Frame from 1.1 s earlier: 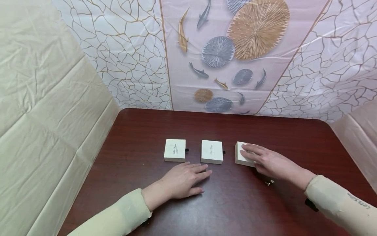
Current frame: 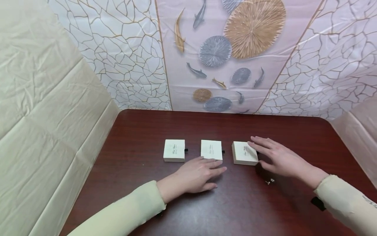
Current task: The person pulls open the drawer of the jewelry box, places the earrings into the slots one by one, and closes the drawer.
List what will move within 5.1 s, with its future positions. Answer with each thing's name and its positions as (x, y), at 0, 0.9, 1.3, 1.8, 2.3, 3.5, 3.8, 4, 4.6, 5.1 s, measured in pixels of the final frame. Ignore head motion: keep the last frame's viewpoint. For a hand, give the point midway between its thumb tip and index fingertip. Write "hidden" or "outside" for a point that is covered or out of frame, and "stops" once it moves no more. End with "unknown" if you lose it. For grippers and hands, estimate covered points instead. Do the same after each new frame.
left hand: (225, 176) (253, 161) (254, 159) (253, 160) stops
right hand: (256, 152) (268, 153) (267, 153) (265, 154) (264, 153) (260, 155) (262, 155) (263, 155) (267, 155) (268, 155)

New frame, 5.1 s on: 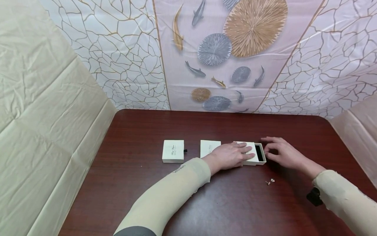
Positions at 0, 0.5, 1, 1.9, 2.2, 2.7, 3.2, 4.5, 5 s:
right hand: (268, 155) (271, 155) (273, 155) (273, 155) (277, 157) (279, 167) (276, 178) (274, 178) (277, 178)

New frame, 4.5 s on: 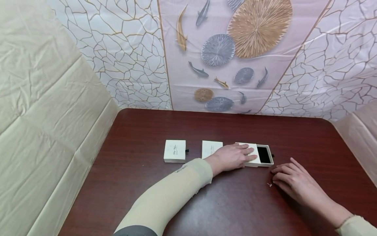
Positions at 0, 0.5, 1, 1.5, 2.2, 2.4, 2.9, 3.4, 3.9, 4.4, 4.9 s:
small flower stud earring: (273, 182) (276, 181) (280, 166) (271, 156) (264, 153) stops
right hand: (276, 180) (280, 180) (283, 166) (275, 155) (267, 152) (266, 152) (265, 152) (266, 152) (266, 151) (272, 155) (277, 167)

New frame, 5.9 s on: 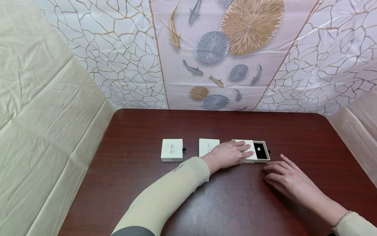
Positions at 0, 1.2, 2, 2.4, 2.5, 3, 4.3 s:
small flower stud earring: (266, 180) (267, 177) (268, 156) (263, 153) (262, 153) (261, 154) (259, 154)
right hand: (269, 179) (270, 177) (271, 157) (266, 154) (266, 154) (265, 155) (263, 153)

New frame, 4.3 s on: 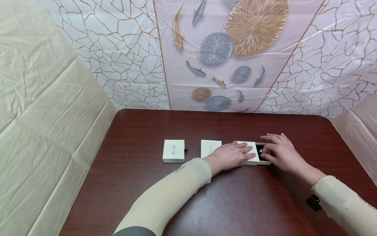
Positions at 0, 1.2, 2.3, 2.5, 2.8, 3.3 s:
right hand: (265, 155) (276, 149) (272, 154) stops

